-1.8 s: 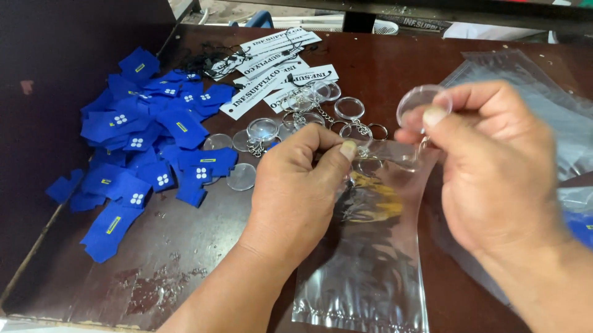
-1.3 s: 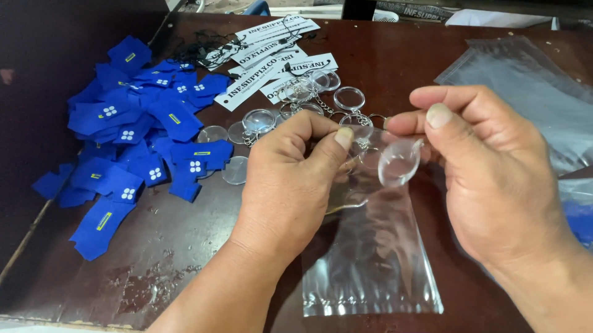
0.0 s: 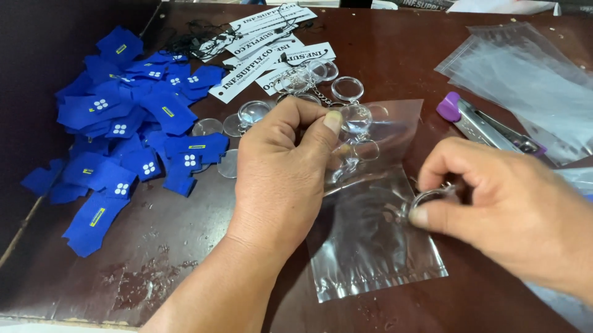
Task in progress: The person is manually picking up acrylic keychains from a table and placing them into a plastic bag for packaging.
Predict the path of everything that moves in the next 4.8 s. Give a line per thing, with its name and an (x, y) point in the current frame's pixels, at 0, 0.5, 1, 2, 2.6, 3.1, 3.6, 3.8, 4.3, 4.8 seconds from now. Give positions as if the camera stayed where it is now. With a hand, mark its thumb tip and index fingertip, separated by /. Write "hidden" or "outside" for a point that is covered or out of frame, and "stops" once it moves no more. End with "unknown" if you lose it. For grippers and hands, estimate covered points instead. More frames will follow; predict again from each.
clear plastic bag: (372, 199) (370, 210) (365, 215) (368, 208) (369, 208) (369, 214) (366, 219) (364, 219) (366, 221) (373, 218)
clear round acrylic keychain: (431, 205) (410, 77) (370, 96) (402, 269) (407, 242) (471, 63) (391, 85) (376, 99) (372, 132) (376, 118)
left hand: (335, 117)/(337, 134) (345, 122)/(342, 142) (347, 123)/(341, 145) (338, 118)/(337, 137) (339, 119)/(338, 136) (343, 123)/(340, 144) (346, 122)/(343, 143) (345, 121)/(344, 143) (342, 121)/(345, 138) (342, 116)/(344, 134)
right hand: (416, 212)/(429, 200) (404, 73)/(419, 59) (369, 91)/(370, 89) (397, 227)/(384, 198) (412, 230)/(421, 225) (478, 59)/(499, 30) (392, 77)/(407, 64) (389, 96)/(385, 89) (382, 135)/(378, 126) (382, 124)/(386, 88)

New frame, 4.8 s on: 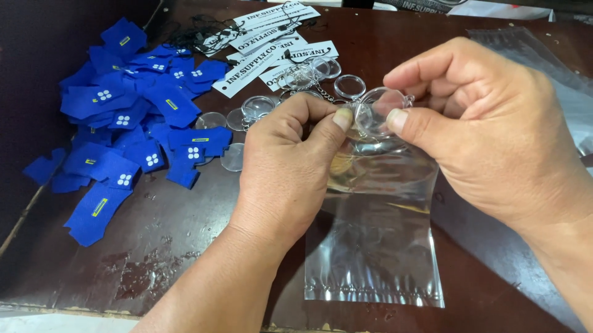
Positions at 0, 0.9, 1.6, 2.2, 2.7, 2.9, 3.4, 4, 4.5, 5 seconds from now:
clear plastic bag: (375, 211) (382, 207) (374, 222) (374, 220) (368, 224) (368, 210) (368, 203) (370, 219) stops
clear round acrylic keychain: (381, 113) (399, 82) (390, 125) (386, 134) (359, 186) (359, 186) (372, 177) (449, 70) (433, 73) (434, 72)
left hand: (347, 112)/(349, 129) (347, 115)/(347, 132) (347, 113)/(349, 132) (346, 113)/(348, 131) (346, 112)/(345, 133) (336, 109)/(338, 125) (333, 106)/(332, 123) (343, 117)/(347, 136) stops
right hand: (386, 120)/(390, 85) (394, 103)/(421, 54) (401, 120)/(394, 93) (396, 127)/(388, 110) (400, 136)/(376, 116) (425, 133)/(397, 123) (373, 180)/(382, 177) (444, 67)/(446, 58) (438, 64)/(427, 69) (430, 66)/(430, 53)

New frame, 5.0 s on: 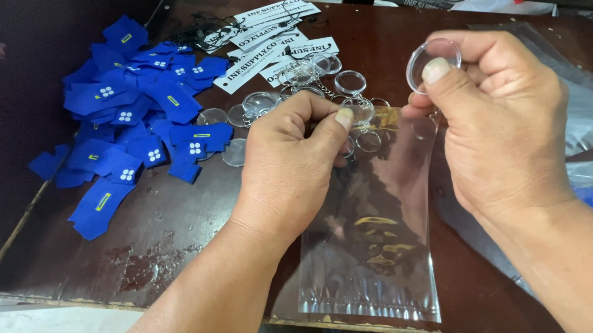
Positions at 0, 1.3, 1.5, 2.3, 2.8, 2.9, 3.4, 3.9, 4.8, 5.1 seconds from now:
clear round acrylic keychain: (434, 66) (416, 92) (411, 93) (406, 95) (415, 90) (410, 94) stops
right hand: (430, 60)/(430, 48) (420, 88)/(408, 87) (415, 91)/(406, 89) (412, 90)/(398, 88) (414, 98)/(411, 79) (412, 98)/(403, 84) (410, 99)/(408, 83) (407, 103)/(407, 81) (402, 103)/(409, 79) (402, 105)/(408, 79)

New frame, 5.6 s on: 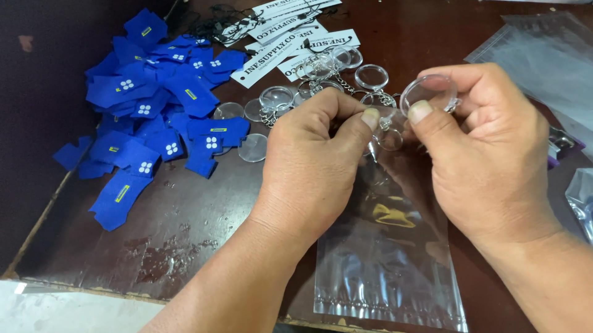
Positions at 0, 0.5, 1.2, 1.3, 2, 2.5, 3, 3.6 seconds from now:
clear round acrylic keychain: (428, 98) (447, 90) (425, 107) (434, 103) (434, 94) (428, 97) (420, 110) (427, 106)
right hand: (418, 106)/(424, 84) (443, 93)/(444, 75) (429, 94)/(417, 90) (440, 93)/(427, 103) (440, 85)/(433, 95) (434, 96)/(430, 80) (428, 99)/(413, 103) (436, 98)/(425, 98)

